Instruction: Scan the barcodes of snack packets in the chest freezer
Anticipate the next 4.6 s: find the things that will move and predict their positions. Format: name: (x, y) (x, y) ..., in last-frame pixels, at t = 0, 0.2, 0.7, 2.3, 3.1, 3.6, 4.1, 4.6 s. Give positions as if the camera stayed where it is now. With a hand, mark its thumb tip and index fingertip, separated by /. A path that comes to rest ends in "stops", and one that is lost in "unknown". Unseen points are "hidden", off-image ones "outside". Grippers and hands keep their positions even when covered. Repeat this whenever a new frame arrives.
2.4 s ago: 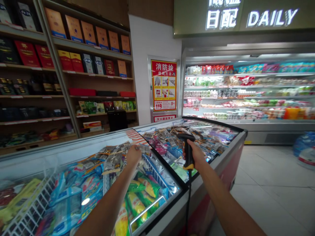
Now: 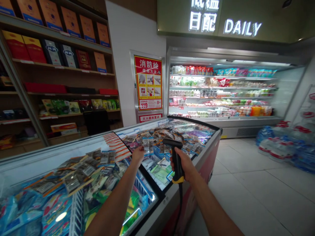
black and yellow barcode scanner: (176, 158) (174, 158) (175, 157) (188, 157) (176, 164) (177, 162) (175, 157) (174, 156)
blue-edged snack packet: (148, 146) (132, 150) (120, 157) (112, 157) stops
blue-edged snack packet: hidden hidden hidden (160, 147) (143, 146) (144, 145) stops
left hand: (144, 152)/(146, 148) (128, 157)/(132, 154) (127, 160)/(130, 154) (160, 148)/(160, 146) (142, 146)/(141, 142) unknown
right hand: (175, 147)/(171, 153) (173, 148)/(170, 153) (175, 148)/(172, 153) (187, 148)/(184, 153) (173, 152)/(170, 159) (175, 151)/(171, 157) (176, 147)/(171, 153) (175, 146)/(170, 152)

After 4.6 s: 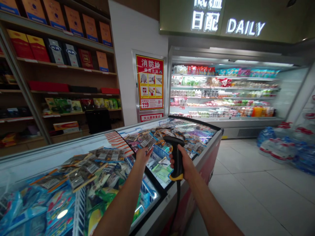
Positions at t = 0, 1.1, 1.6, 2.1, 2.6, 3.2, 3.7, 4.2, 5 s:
black and yellow barcode scanner: (176, 155) (171, 150) (171, 151) (186, 151) (198, 155) (193, 155) (190, 156) (181, 155) (175, 154)
blue-edged snack packet: (147, 142) hidden (114, 156) (108, 158) stops
orange-edged snack packet: hidden hidden hidden hidden hidden (165, 154) (165, 158) (150, 150) (143, 145)
right hand: (178, 145)/(172, 151) (172, 142)/(169, 147) (170, 142)/(169, 147) (186, 144)/(185, 148) (198, 147)/(196, 152) (193, 147)/(191, 151) (190, 147)/(188, 152) (182, 146)/(178, 152) (176, 145)/(171, 150)

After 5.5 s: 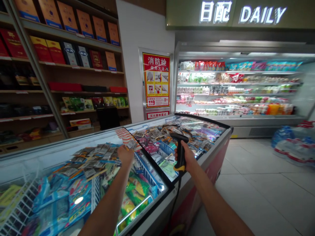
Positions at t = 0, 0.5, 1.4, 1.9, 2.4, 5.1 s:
black and yellow barcode scanner: (180, 149) (190, 148) (199, 151) (194, 151) (184, 153) (195, 153)
orange-edged snack packet: hidden hidden (173, 152) (174, 151) (161, 142) (123, 156)
right hand: (181, 141)/(177, 145) (191, 141)/(188, 146) (199, 143)/(197, 148) (195, 143)/(192, 149) (183, 142)/(179, 148) (195, 144)/(191, 149)

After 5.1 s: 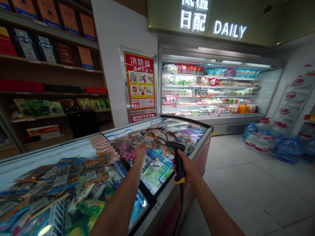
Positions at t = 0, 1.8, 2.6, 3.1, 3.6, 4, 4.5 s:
black and yellow barcode scanner: (178, 159) (171, 158) (189, 158) (173, 160) (167, 160) (165, 160) (159, 160)
orange-edged snack packet: (143, 144) (93, 155) (93, 158) (93, 158) (93, 158) (93, 158) hidden
orange-edged snack packet: hidden hidden (162, 142) (148, 148) (143, 148) (139, 150) (111, 160)
left hand: (146, 146)/(147, 143) (103, 157)/(93, 152) (167, 146)/(167, 144) (146, 154)/(145, 147) (140, 157)/(139, 149) (135, 159)/(135, 149) (104, 165)/(106, 158)
right hand: (178, 150)/(174, 155) (171, 148)/(167, 154) (189, 149)/(185, 154) (173, 150)/(170, 156) (167, 148)/(162, 155) (165, 148)/(160, 154) (159, 149)/(154, 155)

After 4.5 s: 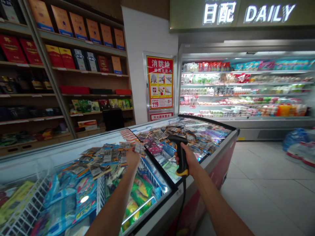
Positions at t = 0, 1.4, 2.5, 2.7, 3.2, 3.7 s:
black and yellow barcode scanner: (181, 152) (205, 152) (195, 155) (192, 154) (188, 154) (187, 152)
orange-edged snack packet: (138, 149) (130, 147) (130, 147) (130, 147) (130, 147) hidden
orange-edged snack packet: hidden (176, 144) (167, 145) (164, 143) (159, 143) (130, 147)
left hand: (134, 152)/(134, 147) (181, 152)/(181, 147) (170, 150)/(164, 145) (167, 148)/(162, 143) (160, 148)/(156, 143) (140, 151)/(138, 144)
right hand: (181, 143)/(176, 148) (205, 144)/(200, 148) (194, 145)/(190, 151) (192, 145)/(187, 150) (188, 144)/(184, 150) (187, 144)/(183, 149)

